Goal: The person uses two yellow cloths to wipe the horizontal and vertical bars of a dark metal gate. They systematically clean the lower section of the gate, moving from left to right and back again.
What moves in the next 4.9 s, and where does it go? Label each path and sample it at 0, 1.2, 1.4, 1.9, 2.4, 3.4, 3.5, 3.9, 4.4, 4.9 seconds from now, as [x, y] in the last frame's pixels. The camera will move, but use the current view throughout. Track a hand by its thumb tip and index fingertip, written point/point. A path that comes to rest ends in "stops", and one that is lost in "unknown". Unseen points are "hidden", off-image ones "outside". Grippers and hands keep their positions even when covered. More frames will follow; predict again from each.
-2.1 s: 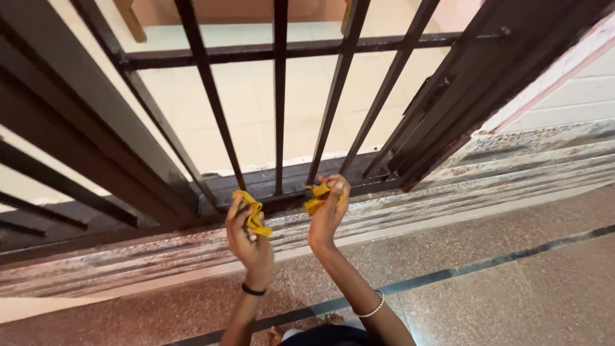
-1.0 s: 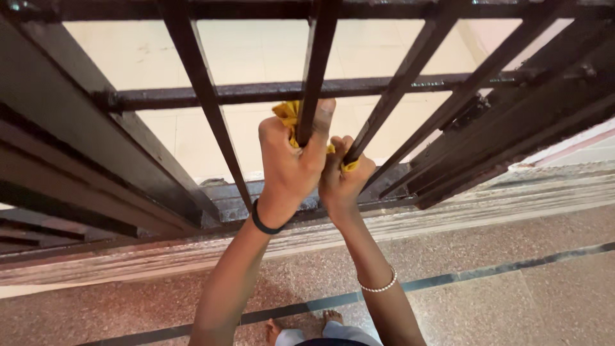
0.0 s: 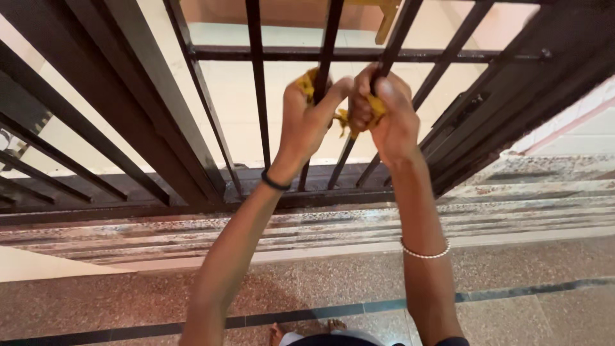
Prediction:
yellow cloth: [307, 85] [294, 193] [317, 200] [324, 152] [318, 151] [346, 87] [347, 96] [342, 159] [301, 207] [356, 178]
yellow cloth: [363, 112] [333, 180] [338, 181] [340, 183] [343, 186] [385, 145] [363, 167] [367, 178] [400, 200] [418, 194]
left hand: [345, 85]/[332, 105] [300, 196]/[298, 178] [316, 199]/[313, 182] [340, 152]/[342, 162] [326, 157]/[335, 156] [367, 97]/[363, 101] [359, 112]/[360, 123] [358, 169]/[351, 169] [297, 209]/[294, 200] [374, 201]/[366, 190]
right hand: [380, 94]/[362, 101] [336, 186]/[340, 167] [339, 181]/[342, 173] [335, 188]/[345, 173] [345, 193]/[352, 190] [382, 135]/[370, 136] [373, 145]/[367, 148] [367, 170]/[376, 168] [412, 197]/[410, 190] [408, 191]/[415, 191]

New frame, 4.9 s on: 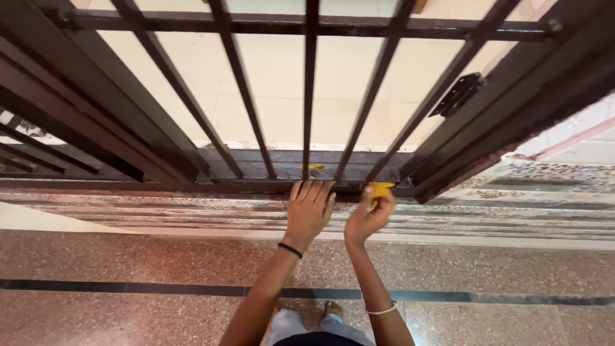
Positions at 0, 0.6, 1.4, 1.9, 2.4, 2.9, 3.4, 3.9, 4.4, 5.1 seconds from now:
yellow cloth: [315, 168] [207, 161] [282, 150] [243, 157] [344, 164] [222, 161] [189, 202] [153, 180] [140, 171] [152, 200]
yellow cloth: [381, 192] [260, 162] [325, 157] [301, 173] [381, 167] [356, 179] [271, 177] [210, 191] [170, 206] [158, 199]
left hand: [330, 194]/[325, 182] [238, 191]/[221, 160] [301, 191]/[301, 160] [250, 201]/[248, 175] [346, 217]/[350, 187] [257, 201]/[240, 176] [179, 206]/[178, 195] [156, 201]/[158, 193] [147, 200]/[137, 185] [157, 230]/[146, 197]
right hand: [370, 189]/[379, 189] [217, 195]/[234, 167] [298, 183]/[318, 175] [283, 205]/[291, 177] [352, 211]/[371, 181] [314, 214]/[333, 178] [263, 195]/[261, 185] [209, 202]/[209, 197] [183, 213]/[178, 207] [158, 201]/[161, 186]

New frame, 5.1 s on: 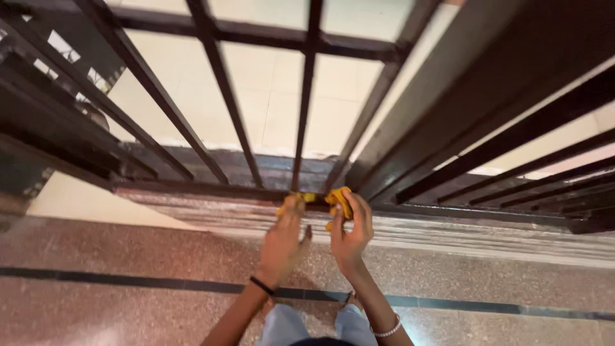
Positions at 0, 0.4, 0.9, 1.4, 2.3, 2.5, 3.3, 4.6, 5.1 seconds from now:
yellow cloth: [298, 200] [329, 186] [299, 181] [258, 185] [161, 181] [184, 162] [266, 195] [256, 186] [262, 60]
yellow cloth: [339, 202] [352, 200] [362, 201] [333, 210] [295, 199] [294, 198] [295, 177] [299, 199] [326, 84]
left hand: [304, 230]/[291, 197] [334, 221]/[332, 194] [305, 217]/[293, 194] [289, 211]/[265, 192] [192, 201]/[170, 175] [215, 193]/[184, 175] [277, 221]/[277, 193] [263, 201]/[255, 192] [265, 83]/[250, 51]
right hand: [337, 203]/[344, 188] [356, 214]/[372, 185] [362, 211]/[369, 187] [329, 222]/[329, 205] [292, 216]/[300, 189] [289, 218]/[300, 188] [292, 213]/[291, 191] [306, 209]/[303, 191] [328, 92]/[329, 69]

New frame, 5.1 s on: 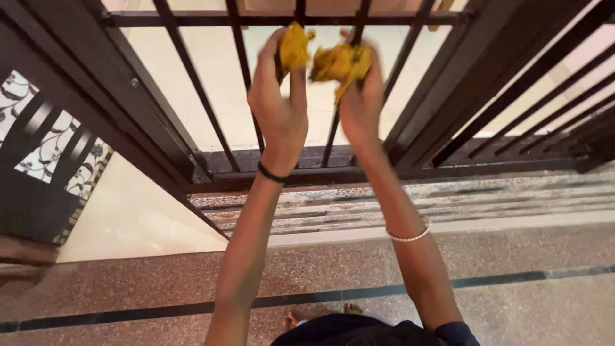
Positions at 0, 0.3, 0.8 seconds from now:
yellow cloth: [294, 47] [303, 121] [259, 151]
yellow cloth: [343, 63] [336, 133] [303, 173]
left hand: [297, 66]/[284, 40] [300, 120]/[308, 115] [272, 153]/[257, 135]
right hand: [345, 70]/[344, 50] [334, 128]/[332, 120] [311, 172]/[316, 147]

